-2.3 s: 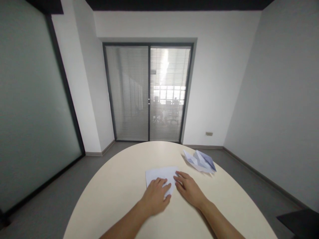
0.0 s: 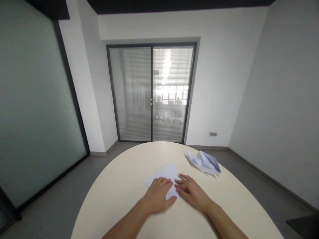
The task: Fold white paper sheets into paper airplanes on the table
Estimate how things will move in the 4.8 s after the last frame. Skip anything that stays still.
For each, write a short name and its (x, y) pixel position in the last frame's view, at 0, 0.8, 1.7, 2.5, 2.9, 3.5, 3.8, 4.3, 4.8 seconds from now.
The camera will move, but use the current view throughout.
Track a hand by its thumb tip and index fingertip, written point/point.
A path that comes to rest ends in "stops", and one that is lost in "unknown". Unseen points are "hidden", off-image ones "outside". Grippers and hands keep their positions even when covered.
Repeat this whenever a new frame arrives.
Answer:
flat white folded paper sheet: (165, 182) (167, 182) (168, 183) (167, 185) (168, 183) (169, 183) stops
left hand: (176, 198)/(175, 186) (174, 201)/(176, 186) (175, 196)/(178, 185) (173, 192)/(177, 184) (171, 190)/(173, 181) (169, 188)/(171, 179) (170, 187)/(172, 180) (171, 188)/(174, 181) (172, 190)/(171, 179)
right hand: (177, 190)/(174, 190) (178, 191)/(178, 178) (179, 187)/(178, 178) (177, 198)/(173, 184) (179, 190)/(175, 184) (180, 197)/(176, 184) (180, 198)/(176, 186) (179, 196)/(173, 181) (180, 192)/(175, 181)

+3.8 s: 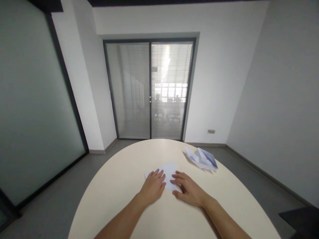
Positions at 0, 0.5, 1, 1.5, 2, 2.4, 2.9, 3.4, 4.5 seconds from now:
flat white folded paper sheet: (165, 177) (166, 176) (167, 178) (168, 180) (168, 183) (168, 184) (168, 187) stops
left hand: (165, 183)/(167, 176) (166, 184)/(169, 177) (167, 186)/(167, 175) (170, 188)/(170, 177) (167, 187)/(169, 181) (168, 188)/(169, 184) (165, 182)/(167, 185) (162, 183)/(166, 169) (165, 183)/(168, 185)
right hand: (174, 194)/(171, 182) (174, 192)/(168, 177) (174, 188)/(170, 177) (174, 190)/(170, 181) (177, 182)/(175, 172) (177, 183)/(175, 173) (177, 183)/(175, 175) (178, 184)/(175, 176) (179, 188)/(170, 186)

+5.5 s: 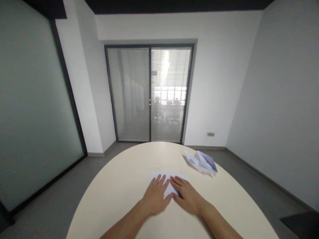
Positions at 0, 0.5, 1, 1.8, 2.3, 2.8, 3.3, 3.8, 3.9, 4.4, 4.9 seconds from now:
flat white folded paper sheet: (168, 186) (170, 187) (169, 185) (169, 185) (169, 181) (169, 178) (172, 178) (172, 176) (171, 177) (170, 185) (172, 188)
left hand: (173, 194)/(169, 179) (169, 193)/(167, 180) (169, 192)/(166, 179) (170, 197)/(172, 184) (167, 184)/(169, 183) (161, 176)/(163, 186) (162, 179)/(161, 179) (157, 174)/(157, 173) (156, 174)/(156, 173) (157, 184)/(160, 178) (164, 191)/(170, 191)
right hand: (173, 195)/(169, 179) (177, 191)/(174, 184) (173, 196)/(172, 180) (173, 197)/(171, 180) (175, 197)/(172, 181) (181, 181)/(177, 176) (183, 175)/(179, 174) (186, 173)/(184, 175) (185, 174)/(184, 177) (186, 181)/(185, 177) (178, 184)/(176, 180)

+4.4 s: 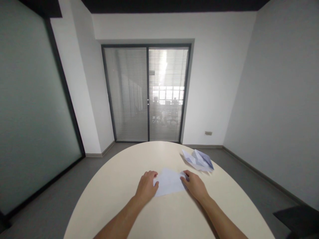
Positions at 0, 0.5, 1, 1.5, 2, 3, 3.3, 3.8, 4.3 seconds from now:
flat white folded paper sheet: (168, 182) (170, 184) (165, 178) (164, 177) (163, 178) (163, 177) (162, 177) (162, 176) (168, 178)
left hand: (156, 181)/(159, 176) (162, 187)/(168, 187) (164, 190)/(169, 182) (166, 190)/(169, 184) (169, 188)/(168, 187) (168, 195)/(174, 192) (169, 193)/(175, 190) (165, 188)/(171, 182) (167, 188)/(171, 182)
right hand: (183, 177)/(183, 174) (176, 180)/(174, 177) (174, 188)/(171, 183) (174, 185)/(172, 188) (175, 186)/(173, 188) (176, 183)/(172, 181) (175, 181)/(171, 180) (172, 191)/(166, 179) (176, 182)/(175, 177)

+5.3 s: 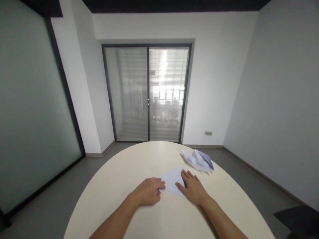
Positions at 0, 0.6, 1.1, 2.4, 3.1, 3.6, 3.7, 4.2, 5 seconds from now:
left hand: (158, 194)/(166, 191) (162, 186)/(165, 186) (160, 184)/(163, 186) (164, 185)/(163, 179) (153, 179)/(154, 181) (153, 180)/(154, 179) (153, 179)/(153, 178) (153, 180)/(154, 171) (153, 184)/(158, 173)
right hand: (177, 183)/(180, 172) (177, 184)/(180, 172) (176, 184)/(180, 172) (177, 183)/(183, 172) (183, 179)/(181, 180) (183, 180)/(185, 174) (183, 180)/(185, 174) (184, 182)/(182, 171) (184, 183)/(180, 169)

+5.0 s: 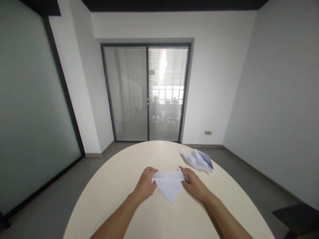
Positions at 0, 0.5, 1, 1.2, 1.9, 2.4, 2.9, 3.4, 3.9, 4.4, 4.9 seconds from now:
flat white folded paper sheet: (170, 184) (171, 188) (172, 188) (171, 188) (170, 187) (170, 185) (170, 183) (170, 184) (169, 182) (169, 175) (168, 173)
left hand: (153, 183)/(158, 172) (154, 182)/(162, 180) (157, 183)/(163, 183) (165, 184)/(165, 185) (168, 191)/(171, 181) (166, 190)/(167, 180) (168, 191)/(167, 181) (170, 194)/(167, 180) (167, 190)/(168, 182) (158, 175)/(160, 177) (155, 177)/(156, 173)
right hand: (184, 182)/(180, 168) (185, 182)/(180, 180) (185, 185)/(176, 184) (176, 186)/(170, 182) (172, 190)/(167, 178) (174, 186)/(174, 174) (172, 192)/(172, 174) (172, 199)/(170, 175) (172, 191)/(169, 179) (180, 181)/(176, 171) (183, 177)/(180, 167)

